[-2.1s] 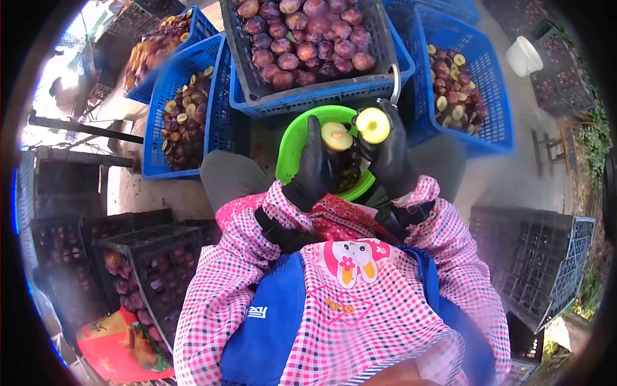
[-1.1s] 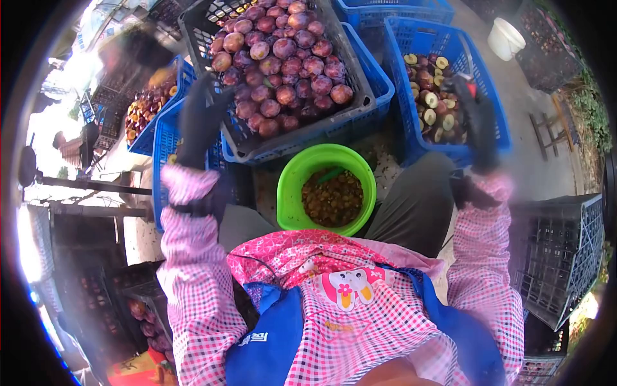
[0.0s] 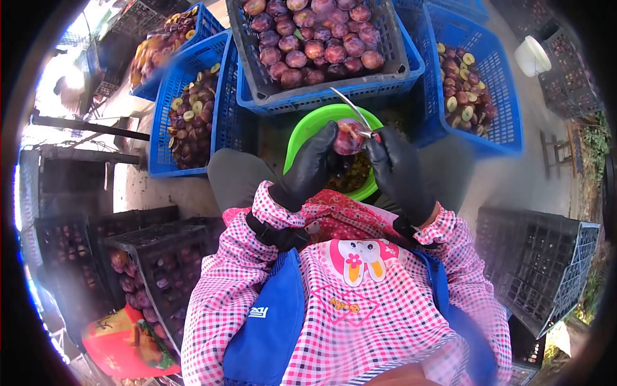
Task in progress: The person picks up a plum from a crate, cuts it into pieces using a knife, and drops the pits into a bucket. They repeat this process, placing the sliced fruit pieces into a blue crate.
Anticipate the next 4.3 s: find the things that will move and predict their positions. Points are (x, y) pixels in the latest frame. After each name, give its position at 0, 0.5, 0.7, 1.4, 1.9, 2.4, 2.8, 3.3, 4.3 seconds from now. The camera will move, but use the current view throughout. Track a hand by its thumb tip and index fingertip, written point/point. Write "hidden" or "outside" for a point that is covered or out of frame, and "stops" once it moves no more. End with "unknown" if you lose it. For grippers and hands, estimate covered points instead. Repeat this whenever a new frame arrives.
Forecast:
curved knife with red handle: (368, 130) (365, 142) (373, 139) (362, 143) (362, 148) (363, 145) (391, 117) (342, 170) (482, 70)
purple plum: (348, 137) (351, 141) (344, 124) (351, 124) (350, 128) (354, 125) (342, 128) hidden hidden
left hand: (328, 125)/(350, 125) (343, 129)/(358, 129) (335, 124)/(349, 116) (346, 129)/(352, 115) (344, 127)/(353, 115) (353, 130)/(355, 109) (340, 131)/(349, 122) (358, 145)/(372, 149) (217, 81)/(204, 74)
right hand: (372, 142)/(374, 141) (362, 155)/(369, 147) (376, 166)/(363, 169) (358, 158)/(364, 152) (359, 160)/(362, 147) (360, 160)/(363, 149) (368, 151)/(380, 139) (343, 188)/(347, 161) (461, 70)/(467, 70)

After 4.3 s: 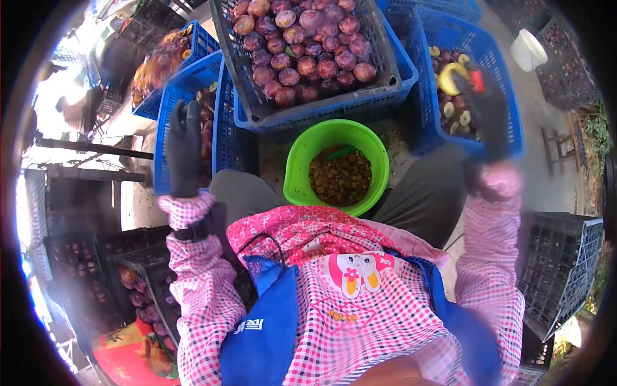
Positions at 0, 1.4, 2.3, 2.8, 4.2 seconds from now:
curved knife with red handle: (473, 75) (385, 127) (359, 156) (365, 159) (357, 161)
red plum: hidden (359, 155) (343, 156) (340, 148) (340, 144)
left hand: (210, 109)/(198, 101) (369, 172)/(354, 126) (324, 142)/(355, 143) (327, 145)/(347, 142) (343, 153)/(342, 130)
right hand: (450, 79)/(458, 77) (379, 144)/(375, 142) (357, 168)/(367, 169) (365, 171)/(362, 173) (352, 175)/(359, 168)

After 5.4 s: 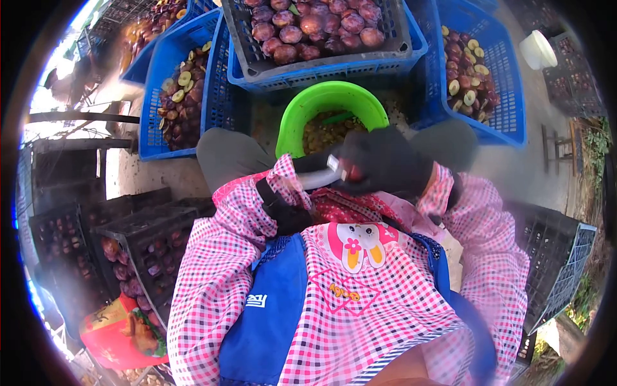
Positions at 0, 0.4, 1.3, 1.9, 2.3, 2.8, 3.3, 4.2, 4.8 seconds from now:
curved knife with red handle: (335, 169) (405, 84) (487, 68) (387, 84) (357, 112) (364, 118) (361, 115) (360, 123) (360, 120)
purple plum: hidden hidden hidden (350, 100) (341, 111) (344, 112) (334, 97) (348, 102) (343, 98)
left hand: (358, 132)/(376, 129) (329, 121)/(360, 107) (366, 24)/(354, 19) (334, 83)/(355, 78) (318, 93)/(350, 95) (343, 108)/(352, 96) (319, 90)/(339, 86) (347, 105)/(351, 90) (353, 109)/(344, 84)
right hand: (350, 173)/(349, 151) (398, 95)/(390, 89) (477, 69)/(476, 74) (387, 99)/(382, 96) (355, 125)/(367, 123) (358, 130)/(365, 123) (360, 129)/(366, 124) (354, 136)/(361, 125) (355, 134)/(358, 126)

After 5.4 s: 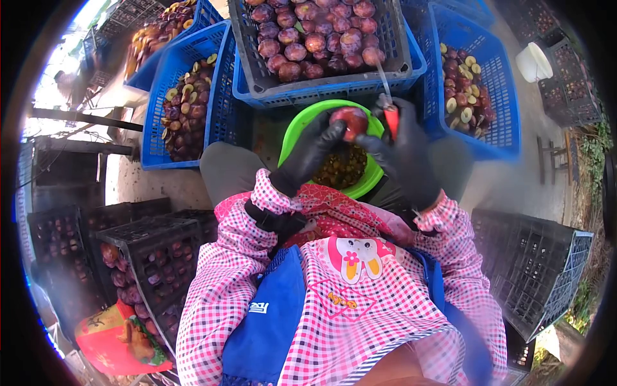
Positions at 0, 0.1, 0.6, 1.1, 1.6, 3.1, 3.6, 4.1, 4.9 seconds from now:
curved knife with red handle: (388, 102) (373, 109) (347, 161) (353, 135) (483, 76) (376, 119) (385, 110) (390, 125) (367, 127)
purple plum: (349, 124) (359, 130) (351, 157) (344, 181) hidden hidden hidden hidden hidden
reddish plum: hidden hidden hidden hidden hidden (357, 116) (367, 131) (352, 95) (363, 107)
left hand: (339, 122)/(348, 114) (340, 123)/(357, 118) (342, 144)/(360, 153) (348, 158)/(359, 138) (310, 22)/(294, 18) (355, 110)/(366, 107) (367, 88)/(389, 121) (342, 94)/(351, 77) (351, 101)/(369, 98)
right hand: (358, 136)/(380, 114) (342, 146)/(368, 116) (346, 179)/(354, 152) (350, 161)/(355, 131) (468, 71)/(473, 75) (376, 134)/(381, 129) (374, 130)/(379, 109) (388, 138)/(388, 132) (362, 141)/(368, 137)

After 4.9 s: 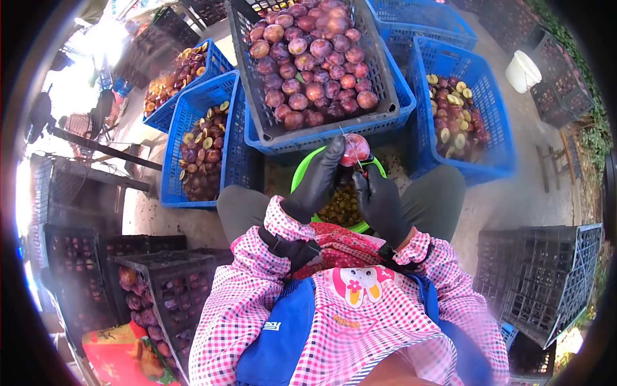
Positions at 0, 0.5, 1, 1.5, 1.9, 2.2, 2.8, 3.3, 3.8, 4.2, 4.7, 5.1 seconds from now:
curved knife with red handle: (360, 166) (364, 172) (368, 166) (377, 143) (355, 200) (401, 125) (435, 117) (473, 115) (422, 112) (369, 157) (367, 167) (376, 167)
reddish plum: (353, 150) (353, 150) (347, 142) (364, 162) (360, 172) (357, 177) (246, 168) hidden hidden hidden hidden hidden
plum half: hidden hidden hidden hidden hidden (390, 152) (426, 115) hidden hidden hidden hidden hidden
red-orange plum: (366, 99) (366, 99) (366, 99) (366, 99) (366, 99) (366, 99) (366, 99) (370, 97) (364, 95) (347, 157) (352, 165) (349, 154)
left hand: (342, 145)/(359, 141) (359, 160)/(349, 131) (351, 155)/(349, 133) (345, 154)/(362, 154) (368, 197)/(375, 185) (356, 162)/(373, 180) (229, 136)/(248, 144) (367, 105)/(375, 93) (357, 80)/(370, 93) (326, 144)/(355, 145) (337, 156)/(362, 156) (341, 153)/(354, 147)
right hand: (355, 179)/(362, 175) (357, 181)/(362, 175) (357, 176)/(365, 174) (349, 179)/(368, 147) (357, 219)/(363, 189) (399, 138)/(385, 137) (417, 123)/(431, 116) (462, 117)/(465, 116) (424, 125)/(420, 122) (366, 170)/(374, 171) (360, 180)/(371, 174) (382, 179)/(369, 190)

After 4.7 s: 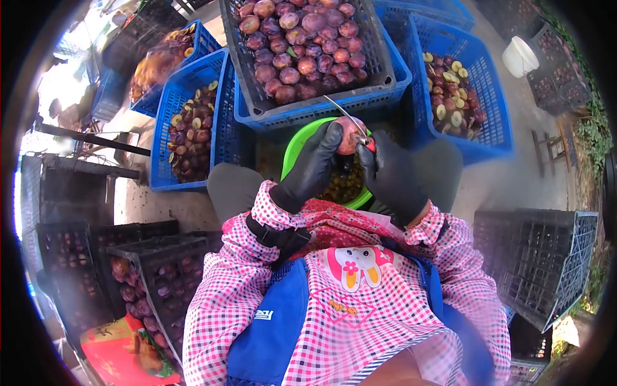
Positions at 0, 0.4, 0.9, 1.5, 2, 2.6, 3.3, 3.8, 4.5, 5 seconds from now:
curved knife with red handle: (364, 137) (374, 137) (359, 146) (358, 150) (357, 150) (379, 129) (344, 161) (348, 139) (448, 77) (410, 69)
red-orange plum: (348, 134) (344, 124) (339, 122) (344, 128) (344, 129) (328, 125) (332, 157) (334, 180) hidden hidden
large purple plum: (314, 23) (314, 23) (314, 23) (314, 23) (314, 23) (314, 23) (314, 23) (314, 23) (312, 22) (327, 50)
left hand: (333, 124)/(359, 125) (336, 122)/(350, 117) (335, 127)/(341, 113) (349, 140)/(338, 109) (346, 140)/(340, 112) (324, 128)/(334, 117) (358, 165)/(364, 164) (325, 149)/(349, 140) (314, 26)/(305, 9) (319, 36)/(338, 37)
right hand: (357, 150)/(368, 144) (380, 148)/(366, 161) (356, 158)/(364, 155) (353, 165)/(357, 153) (352, 162)/(358, 155) (350, 154)/(365, 138) (342, 183)/(350, 155) (340, 161)/(347, 138) (437, 82)/(444, 78) (409, 87)/(402, 80)

